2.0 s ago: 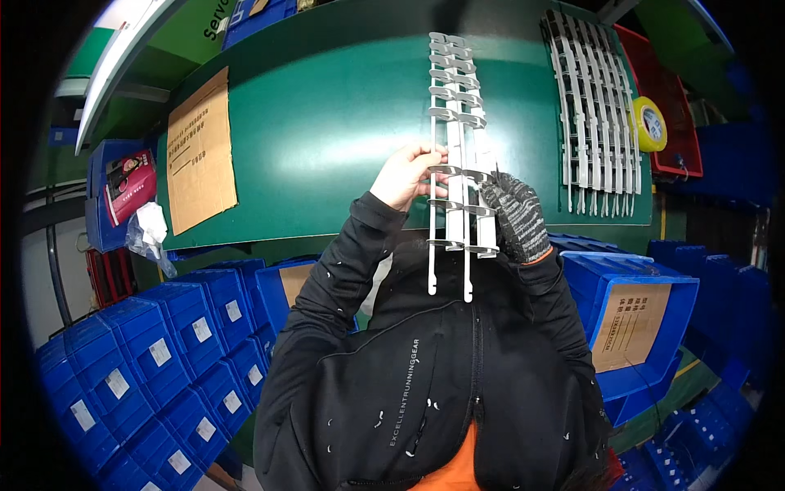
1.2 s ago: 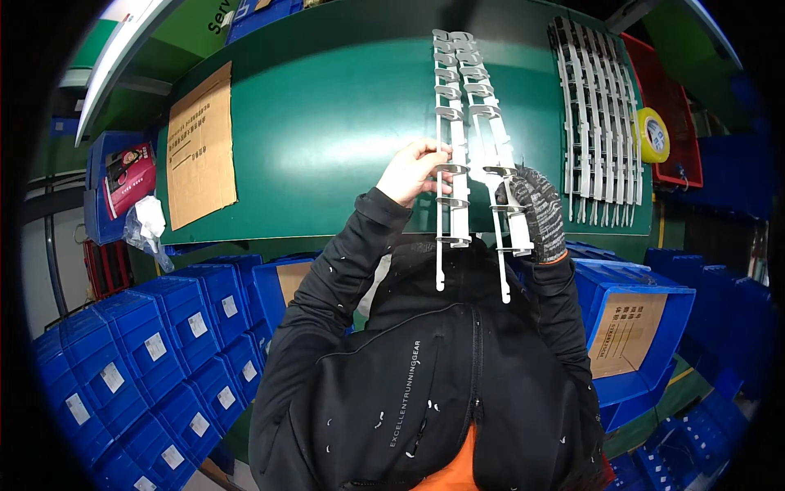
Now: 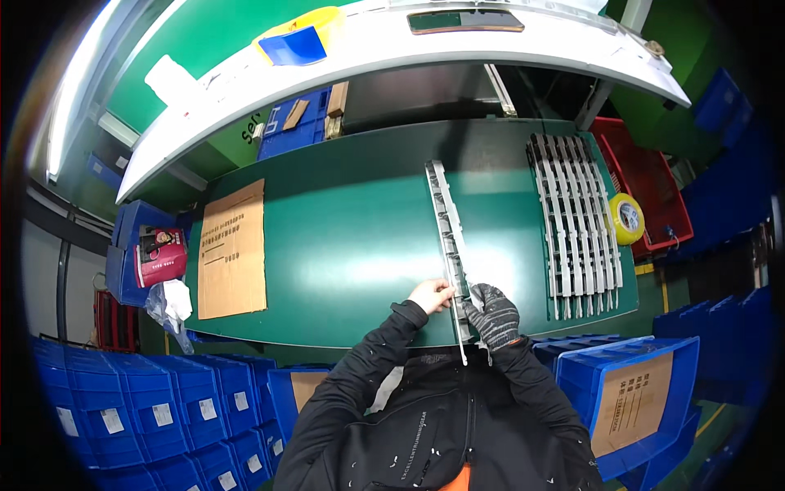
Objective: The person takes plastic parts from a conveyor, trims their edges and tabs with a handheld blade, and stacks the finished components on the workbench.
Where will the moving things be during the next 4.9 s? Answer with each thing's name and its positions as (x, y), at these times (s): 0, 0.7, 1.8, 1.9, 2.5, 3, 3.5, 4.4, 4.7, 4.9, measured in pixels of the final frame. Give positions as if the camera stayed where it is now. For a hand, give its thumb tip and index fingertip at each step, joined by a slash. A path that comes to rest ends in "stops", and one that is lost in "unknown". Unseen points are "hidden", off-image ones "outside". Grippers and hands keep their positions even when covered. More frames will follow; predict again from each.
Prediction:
long grey ribbed plastic part: (446, 242) (487, 216) (534, 218) stops
long grey ribbed plastic part: (457, 239) (494, 215) (541, 218) stops
left hand: (451, 288)/(450, 290) (495, 230)/(479, 225) (433, 257)/(408, 212) (434, 258)/(409, 211) (427, 264)/(407, 213) (424, 265)/(405, 211) (421, 268)/(402, 218) (375, 142)/(368, 135) (358, 140)/(352, 132) (352, 150)/(346, 143)
right hand: (467, 306)/(480, 288) (488, 323)/(496, 306) (492, 314)/(489, 318) (493, 311)/(492, 313) (488, 301)/(485, 309) (487, 303)/(485, 312) (488, 307)/(486, 313) (504, 324)/(503, 331) (510, 333)/(525, 340) (506, 325)/(526, 327)

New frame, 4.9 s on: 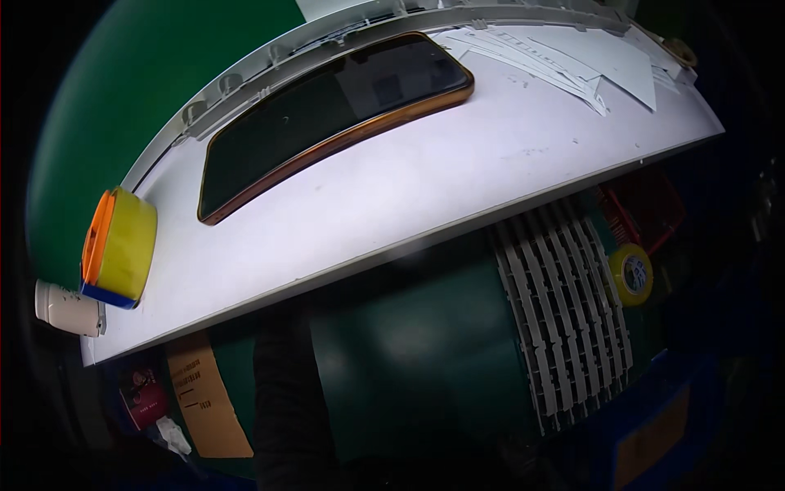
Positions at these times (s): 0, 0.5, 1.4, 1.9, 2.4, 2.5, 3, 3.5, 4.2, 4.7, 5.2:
long grey ribbed plastic part: hidden hidden (382, 404) (367, 440) outside outside outside outside outside (441, 490) outside
long grey ribbed plastic part: hidden hidden (406, 414) (399, 450) stops
small handheld trimming blade: hidden hidden (475, 442) (457, 422) (460, 455) (455, 455) (445, 470) (446, 488) (458, 478) hidden hidden
left hand: (286, 264)/(277, 256) (409, 198)/(406, 186) (388, 423)/(354, 405) (363, 473)/(362, 463) outside/(415, 489) outside outside outside/(416, 488) outside/(417, 487) outside/(416, 489) outside
right hand: (505, 434)/(526, 435) (515, 438)/(504, 436) (474, 450)/(468, 452) (439, 441)/(432, 431) (434, 473)/(429, 465) (441, 471)/(435, 460) (456, 481)/(455, 474) outside/(456, 486) (462, 485)/(462, 477) (532, 446)/(495, 437) (477, 477)/(471, 468)

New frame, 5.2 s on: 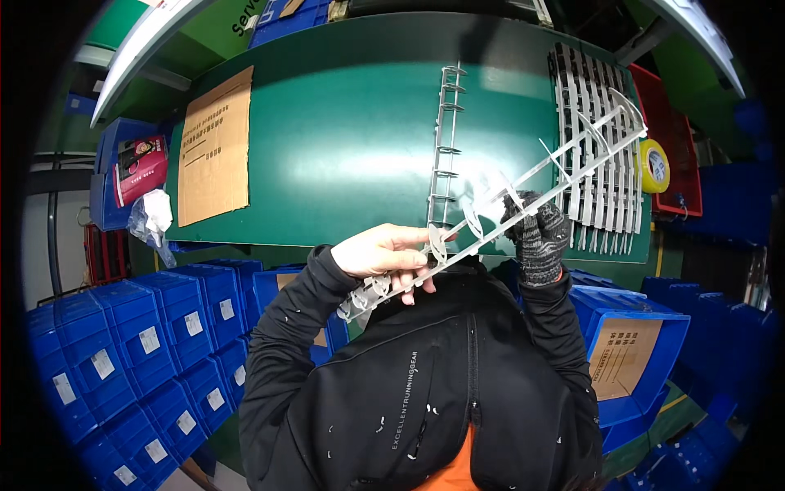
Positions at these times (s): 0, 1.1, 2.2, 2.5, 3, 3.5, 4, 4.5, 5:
long grey ribbed plastic part: (481, 223) (438, 202) (480, 155) (477, 146) (473, 158) (506, 160) (518, 160) (454, 151) (413, 146)
small handheld trimming blade: hidden (477, 190) (505, 173) (454, 202) (498, 191) (510, 164) (514, 167) (478, 144) (427, 207)
left hand: (422, 257)/(447, 235) (440, 241)/(438, 230) (412, 215)/(417, 225) (427, 204)/(434, 217) (431, 210)/(430, 221) (432, 216)/(435, 205) (341, 200)/(337, 218) (414, 215)/(421, 193) (378, 183)/(415, 190)
right hand: (520, 206)/(513, 200) (490, 205)/(487, 205) (500, 194)/(493, 186) (463, 218)/(460, 211) (494, 212)/(485, 220) (490, 181)/(483, 181) (493, 181)/(485, 186) (458, 159)/(452, 165) (440, 218)/(441, 207)

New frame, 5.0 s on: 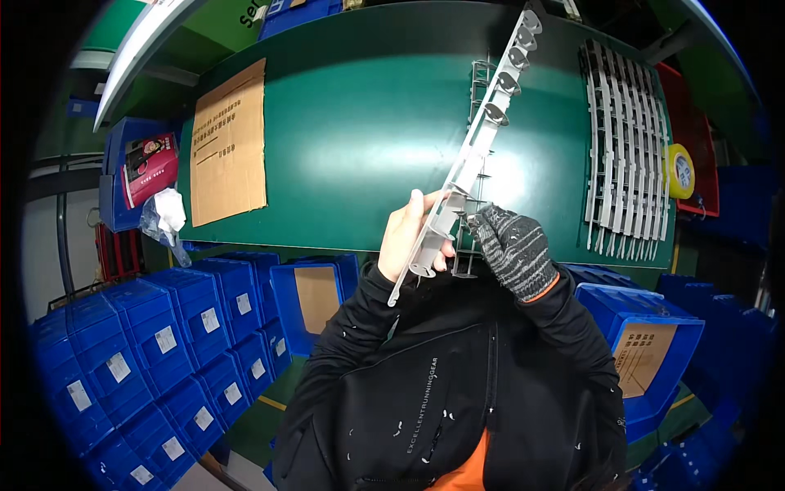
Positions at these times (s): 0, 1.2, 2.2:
long grey ribbed plastic part: (467, 166) (421, 146) (438, 154)
long grey ribbed plastic part: (478, 168) (475, 159) (283, 190)
small handheld trimming blade: (464, 216) (472, 175) (502, 209)
left hand: (413, 190)/(450, 196) (389, 182)/(417, 183) (250, 103)/(271, 97)
right hand: (479, 229)/(478, 216) (472, 191)/(488, 179) (496, 221)/(490, 228)

